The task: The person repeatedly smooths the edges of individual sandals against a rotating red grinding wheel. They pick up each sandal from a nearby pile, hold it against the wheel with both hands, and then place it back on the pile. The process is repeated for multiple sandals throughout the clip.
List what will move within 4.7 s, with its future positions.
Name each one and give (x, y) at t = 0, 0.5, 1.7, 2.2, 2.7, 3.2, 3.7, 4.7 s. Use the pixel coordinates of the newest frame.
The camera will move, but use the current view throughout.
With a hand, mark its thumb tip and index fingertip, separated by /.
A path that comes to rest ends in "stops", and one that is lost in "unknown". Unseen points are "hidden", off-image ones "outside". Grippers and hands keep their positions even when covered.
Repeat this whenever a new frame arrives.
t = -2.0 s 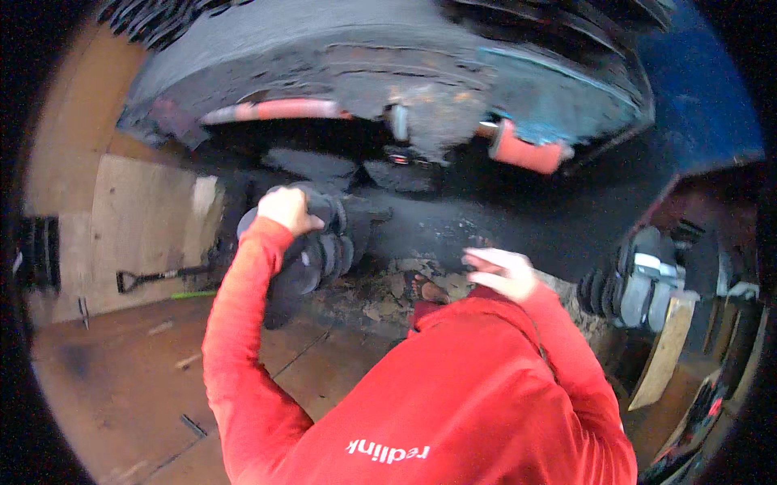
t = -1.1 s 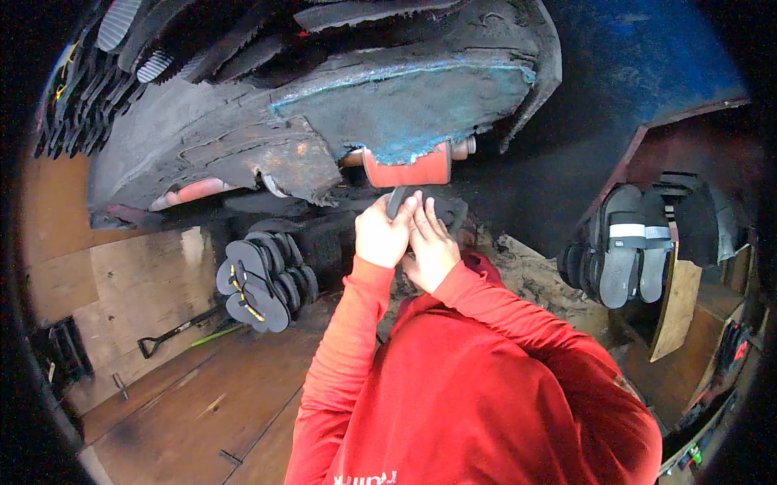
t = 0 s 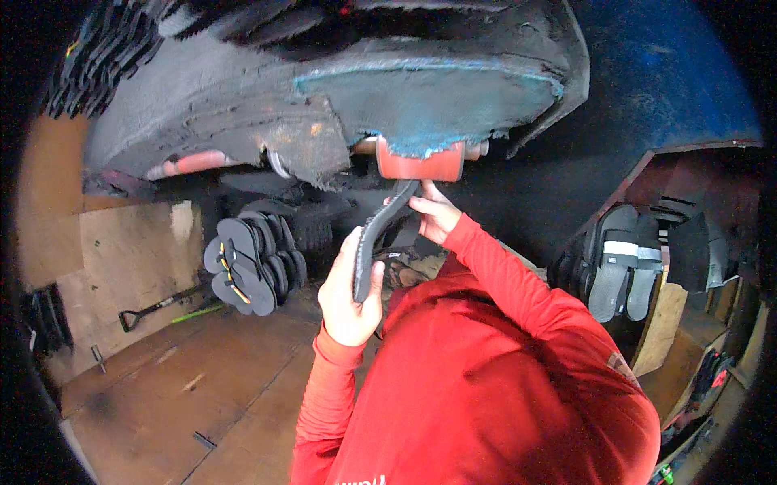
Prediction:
black flip-flop with dark strap: (379, 233) (391, 209) (382, 231) (388, 273) (404, 224) (413, 207) (412, 204) (392, 209)
left hand: (373, 264)/(354, 233) (396, 230)/(380, 197) (378, 271)/(365, 231) (364, 343)/(353, 321) (416, 206)/(399, 214) (416, 213)/(404, 195) (419, 199)/(405, 192) (400, 214)/(390, 197)
right hand: (410, 195)/(402, 172) (417, 194)/(409, 186) (407, 195)/(403, 181) (403, 261)/(423, 188) (401, 269)/(391, 222) (418, 247)/(412, 215) (409, 238)/(408, 205) (412, 196)/(408, 184)

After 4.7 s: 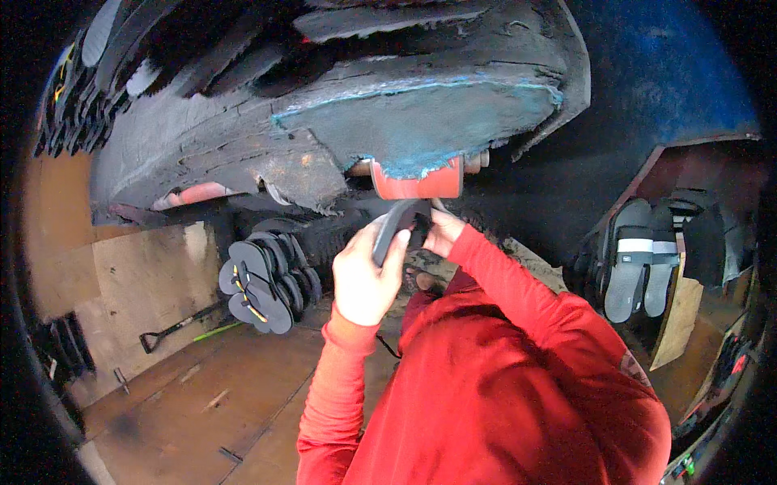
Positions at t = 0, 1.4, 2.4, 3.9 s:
black flip-flop with dark strap: (398, 224) (414, 278) (430, 263) (411, 220)
left hand: (405, 233)/(394, 216) (397, 350)/(383, 326) (436, 256)/(417, 203) (420, 223)/(401, 203)
right hand: (419, 207)/(414, 194) (423, 242)/(439, 194) (431, 220)/(422, 196) (402, 262)/(403, 212)

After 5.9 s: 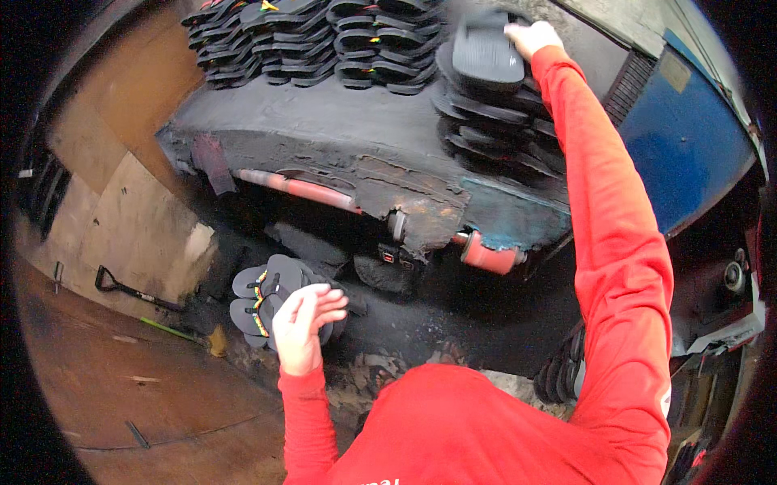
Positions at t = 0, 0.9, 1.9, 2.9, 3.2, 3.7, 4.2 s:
black flip-flop with dark strap: (279, 284) (281, 314) (449, 289) (451, 292) (453, 298) (440, 316) (446, 303)
left hand: (310, 292)/(326, 284) (286, 270)/(263, 263) (467, 285)/(460, 278) (470, 285)/(457, 279) (465, 300)/(455, 283) (437, 330)/(440, 304) (467, 300)/(463, 276)

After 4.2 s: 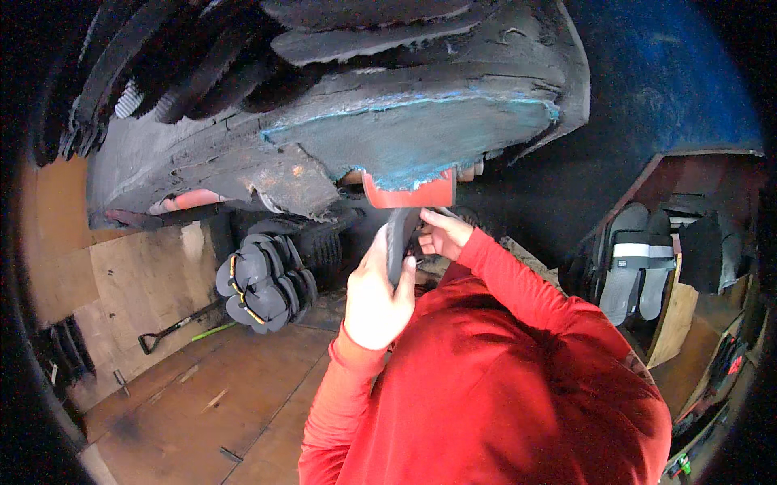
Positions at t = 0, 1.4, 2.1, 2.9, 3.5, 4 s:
black flip-flop with dark strap: (399, 240) (395, 260) (403, 266) (405, 289) (419, 226) (420, 239)
left hand: (406, 259)/(392, 222) (385, 324)/(374, 265) (391, 331)/(377, 275) (425, 250)/(408, 207) (428, 233)/(408, 215) (426, 207)/(412, 212)
right hand: (421, 211)/(408, 211) (417, 220)/(417, 193) (423, 218)/(422, 190) (415, 290)/(411, 207) (420, 271)/(426, 214) (415, 262)/(409, 214)

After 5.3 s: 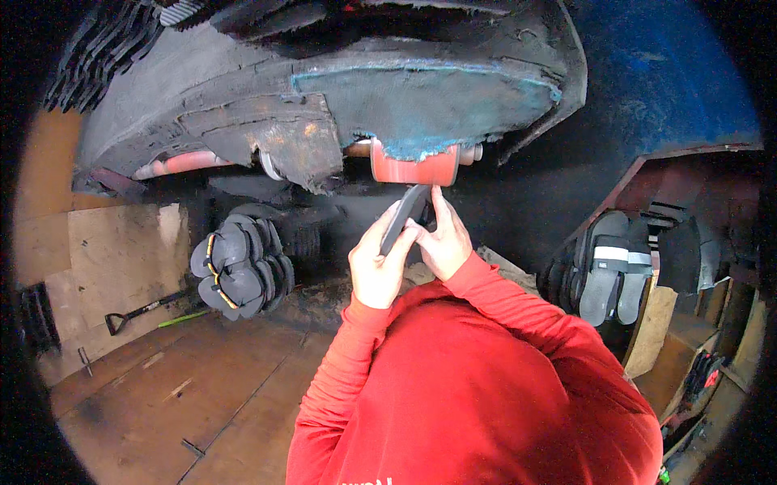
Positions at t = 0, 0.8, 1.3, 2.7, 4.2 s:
black flip-flop with dark strap: (407, 216) (394, 210) (382, 270) (392, 278) (396, 213)
left hand: (408, 232)/(394, 206) (403, 213)/(392, 201) (367, 329)/(354, 296) (418, 230)/(410, 195) (410, 201)/(393, 201)
right hand: (419, 233)/(424, 198) (420, 196)/(407, 194) (403, 241)/(400, 203) (399, 256)/(402, 193) (386, 269)/(389, 214)

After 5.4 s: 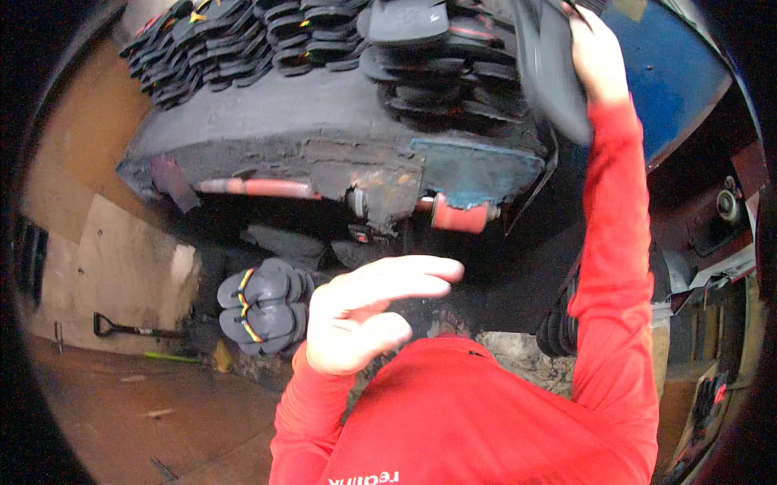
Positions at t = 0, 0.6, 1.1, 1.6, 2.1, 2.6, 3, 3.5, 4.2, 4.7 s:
black flip-flop with rainbow strap: (256, 324) (256, 324) (250, 323) (263, 357) (418, 294) (440, 256) (443, 255) (443, 254) (424, 268) (428, 264)
left hand: (412, 340)/(443, 278) outside/(299, 481) (230, 426)/(268, 442) (249, 408)/(268, 391) (417, 289)/(413, 276) (447, 251)/(437, 247) (446, 252)/(434, 250) (450, 251)/(439, 246) (422, 281)/(411, 259) (438, 262)/(423, 243)
right hand: (573, 12)/outside (395, 110)/(396, 86) (284, 338)/(262, 318) (307, 369)/(281, 352) (410, 328)/(421, 277) (424, 297)/(430, 260) (432, 297)/(434, 259) (433, 293)/(433, 260) (437, 283)/(435, 265) (437, 258)/(424, 260)

